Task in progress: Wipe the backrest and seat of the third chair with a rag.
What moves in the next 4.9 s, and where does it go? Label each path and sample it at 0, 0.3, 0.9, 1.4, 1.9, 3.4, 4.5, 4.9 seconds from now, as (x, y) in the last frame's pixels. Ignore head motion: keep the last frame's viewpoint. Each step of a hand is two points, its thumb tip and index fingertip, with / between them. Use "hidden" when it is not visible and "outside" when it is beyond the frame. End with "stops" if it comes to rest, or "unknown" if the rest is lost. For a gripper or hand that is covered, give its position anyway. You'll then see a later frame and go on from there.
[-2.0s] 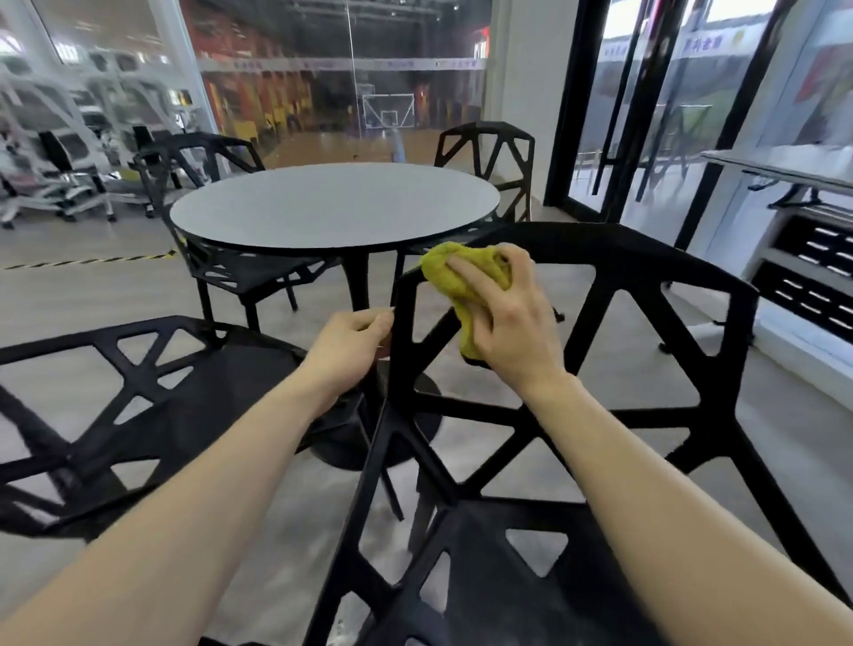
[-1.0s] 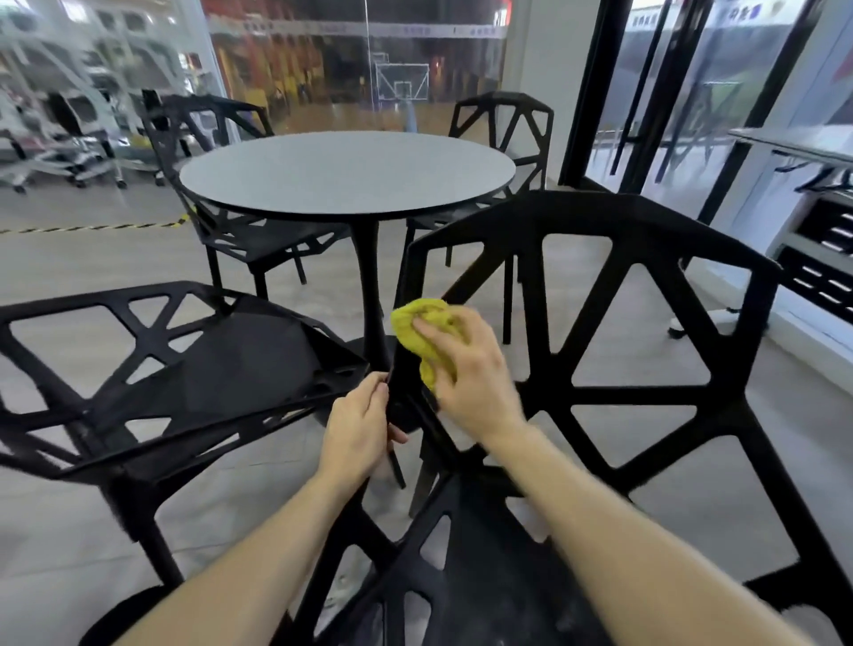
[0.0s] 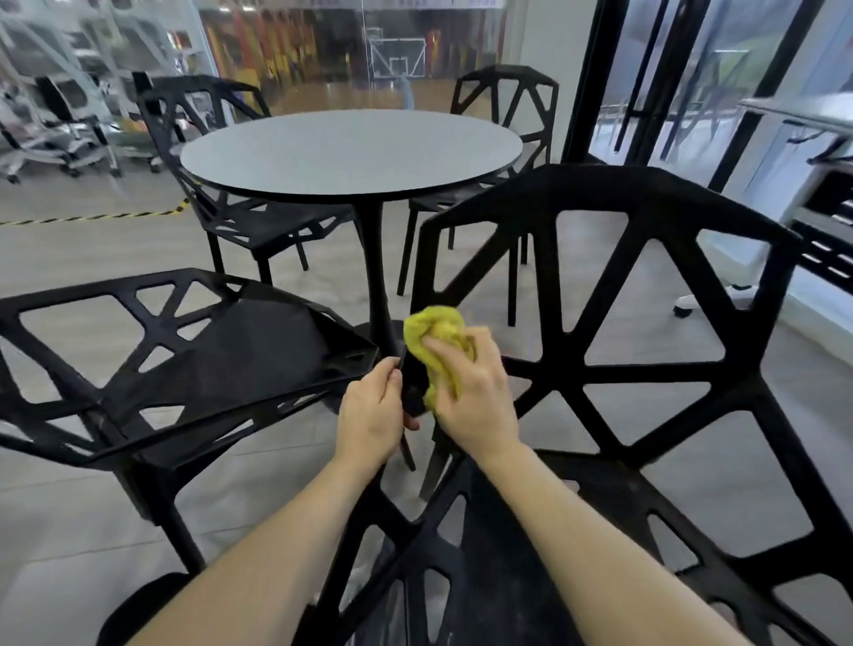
yellow rag: (435, 341) (489, 372) (576, 386) (538, 400) (437, 368) (582, 346) (599, 450) (608, 456)
black lattice chair: (560, 426) (559, 426) (559, 439) (564, 445) (563, 444) (571, 460) (566, 447) (560, 443)
left hand: (394, 368)/(408, 361) (393, 368)/(407, 360) (391, 365)/(403, 363) (393, 363)/(408, 365) (388, 382)/(397, 412) (384, 402)/(397, 436) (413, 420)/(419, 374) (520, 375)/(513, 332)
right hand: (436, 362)/(424, 331) (495, 383)/(482, 354) (576, 391)/(568, 368) (543, 401)/(543, 375) (434, 373)/(431, 348) (588, 362)/(574, 340) (612, 464)/(596, 445) (615, 466)/(602, 452)

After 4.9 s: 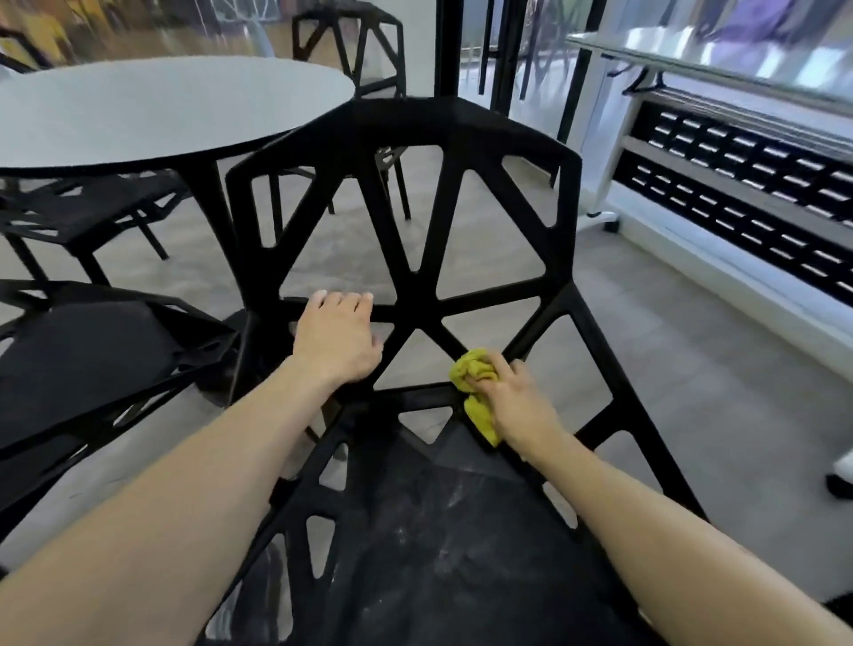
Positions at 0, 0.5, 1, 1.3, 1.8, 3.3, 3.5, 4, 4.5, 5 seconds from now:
yellow rag: (475, 386) (538, 309) (527, 291) (472, 169) (395, 117) (568, 166) (550, 249) (455, 141) (415, 334) (402, 310)
black lattice chair: (426, 386) (430, 381) (423, 380) (424, 380) (419, 365) (423, 368) (422, 366) (420, 357) (419, 372) (422, 380)
left hand: (377, 330)/(367, 289) (378, 343)/(375, 298) (367, 342)/(376, 302) (362, 339)/(377, 301) (350, 224)/(354, 202) (446, 199)/(394, 97) (446, 197)/(394, 98) (397, 191)/(401, 94) (340, 209)/(321, 104) (319, 227)/(309, 120)
right hand: (480, 394)/(470, 385) (546, 311)/(535, 292) (531, 302)/(523, 270) (484, 184)/(466, 153) (415, 167)/(394, 129) (567, 166)/(573, 127) (551, 246)/(550, 214) (461, 136)/(451, 98) (418, 332)/(401, 317) (413, 316)/(398, 304)

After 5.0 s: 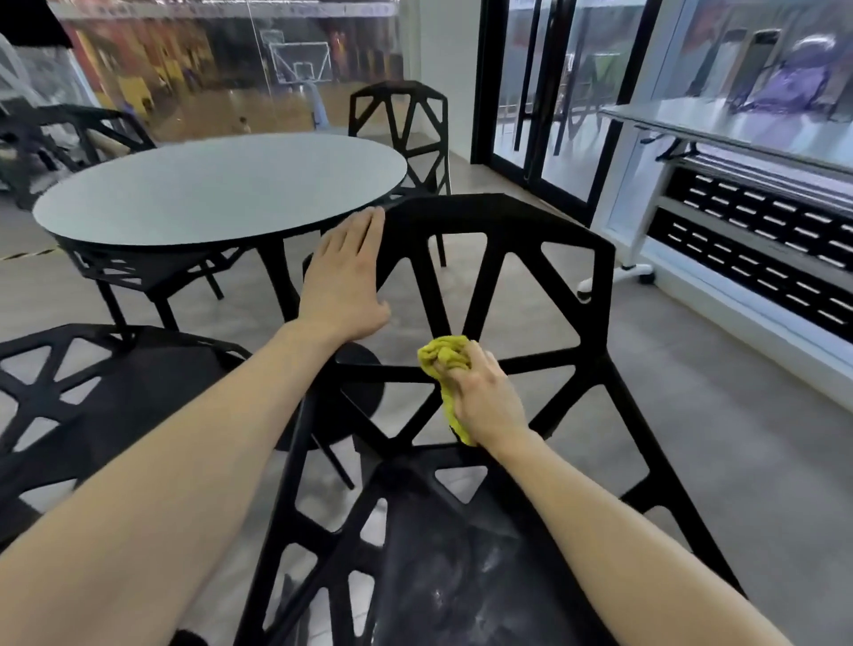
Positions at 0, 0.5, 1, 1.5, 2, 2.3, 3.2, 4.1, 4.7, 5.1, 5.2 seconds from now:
yellow rag: (445, 373) (416, 442) (538, 566) (539, 416) (519, 482) (530, 511) (513, 533) (510, 604) outside (412, 536) outside
black lattice chair: (460, 440) (461, 432) (462, 452) (462, 452) (461, 454) (460, 455) (463, 465) (456, 472) (458, 472) (454, 464) (455, 465)
left hand: (377, 300)/(376, 212) (334, 460)/(354, 411) (489, 542)/(491, 523) (491, 422)/(495, 408) (382, 559)/(379, 550) (343, 610)/(339, 576) (327, 586)/(323, 567) (289, 537)/(271, 480) (285, 545)/(274, 484) stops
right hand: (455, 379)/(441, 367) (417, 440)/(408, 405) (554, 570)/(549, 512) (595, 446)/(575, 423) (504, 498)/(490, 452) (500, 524)/(495, 474) (472, 543)/(488, 495) (470, 623)/(489, 546) outside/(374, 620) (378, 556)/(404, 499) outside/(388, 593)

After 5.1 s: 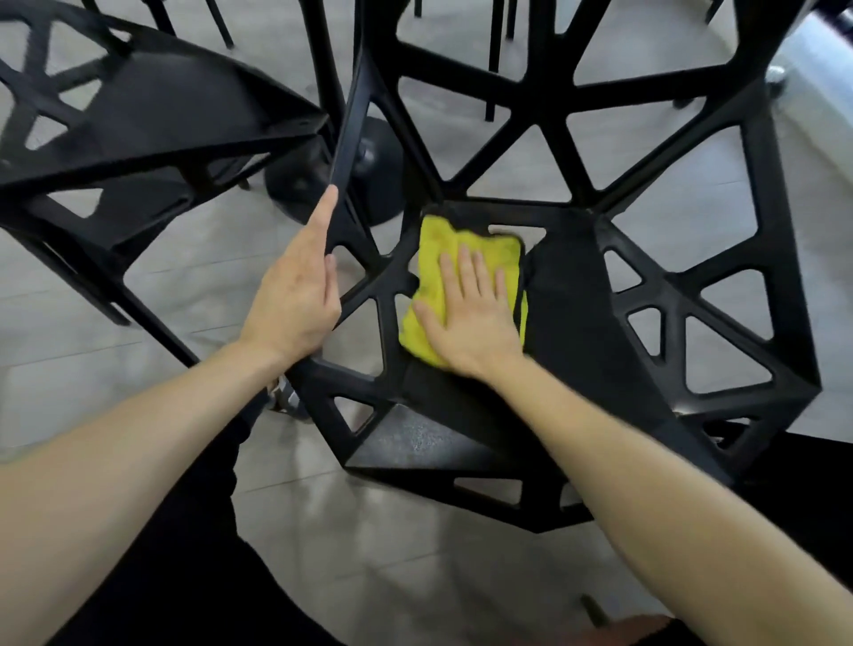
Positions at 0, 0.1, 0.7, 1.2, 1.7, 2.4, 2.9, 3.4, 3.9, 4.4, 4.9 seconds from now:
yellow rag: (460, 286) (457, 370) (460, 366) (572, 250) (544, 238) (577, 238) (577, 260) (458, 258) (451, 224) (427, 246) (543, 244)
black lattice chair: (522, 216) (522, 218) (519, 210) (522, 205) (522, 202) (525, 203) (525, 205) (523, 199) (511, 194) (513, 198) (526, 197)
left hand: (330, 258)/(328, 188) (330, 258)/(321, 189) (328, 258)/(320, 187) (327, 257)/(315, 187) (324, 259)/(313, 189) (327, 257)/(317, 185) (329, 256)/(318, 183) (330, 254)/(323, 182) (330, 246)/(320, 175) (328, 242)/(320, 176) (473, 320)/(461, 257)
right hand: (425, 295)/(454, 254) (423, 385)/(433, 327) (438, 382)/(431, 329) (554, 259)/(576, 228) (531, 250)/(551, 224) (561, 255)/(586, 222) (552, 270)/(591, 235) (439, 271)/(451, 232) (438, 223)/(450, 193) (404, 253)/(418, 215) (517, 250)/(538, 223)

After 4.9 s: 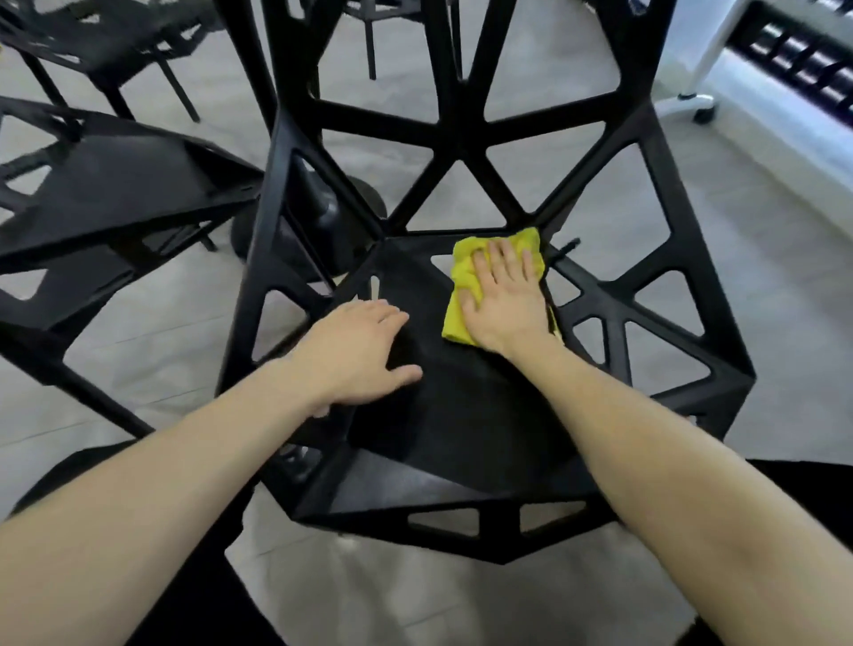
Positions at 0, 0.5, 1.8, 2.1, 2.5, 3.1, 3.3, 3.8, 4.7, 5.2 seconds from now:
yellow rag: (493, 282) (423, 297) (522, 284) (567, 342) (563, 320) (574, 328) (544, 283) (614, 320) (662, 330) (700, 347)
black lattice chair: (460, 242) (456, 242) (463, 241) (467, 245) (465, 247) (467, 246) (466, 239) (471, 212) (474, 214) (479, 212)
left hand: (423, 369)/(408, 305) (376, 396)/(355, 264) (391, 383)/(370, 278) (491, 374)/(472, 294) (483, 381)/(470, 292) (488, 376)/(473, 281) (487, 362)/(473, 269) (502, 328)/(481, 259) (497, 330)/(483, 248) (500, 329)/(487, 259)
right hand: (467, 291)/(488, 263) (401, 310)/(404, 272) (502, 290)/(527, 265) (549, 345)/(569, 311) (547, 322)/(571, 287) (548, 335)/(577, 298) (523, 281)/(556, 248) (590, 325)/(608, 291) (644, 331)/(671, 289) (683, 355)/(697, 311)

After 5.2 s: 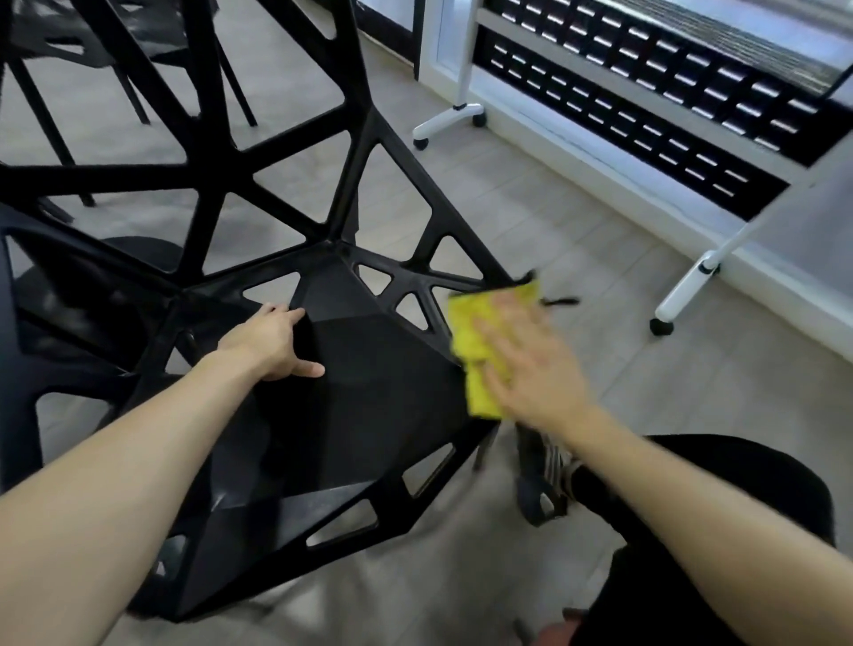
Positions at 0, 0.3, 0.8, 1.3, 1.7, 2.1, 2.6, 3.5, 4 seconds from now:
yellow rag: (490, 340) (509, 378) (458, 366) (472, 379) (478, 372) (484, 377) (438, 371) (309, 349) (431, 372)
black lattice chair: (269, 264) (268, 268) (273, 275) (280, 289) (283, 296) (276, 301) (256, 306) (251, 264) (252, 272)
left hand: (327, 374)/(298, 306) (322, 386)/(296, 317) (345, 408)/(335, 354) (359, 552)/(349, 409) (359, 551)/(346, 409) (358, 545)/(345, 407) (240, 530)/(212, 459) (174, 462)/(127, 479) (168, 462)/(141, 470)
right hand: (480, 351)/(481, 309) (514, 372)/(516, 371) (452, 385)/(460, 339) (464, 391)/(484, 365) (475, 381)/(505, 359) (464, 380)/(500, 351) (410, 376)/(422, 338) (266, 363)/(280, 312) (395, 384)/(414, 346)

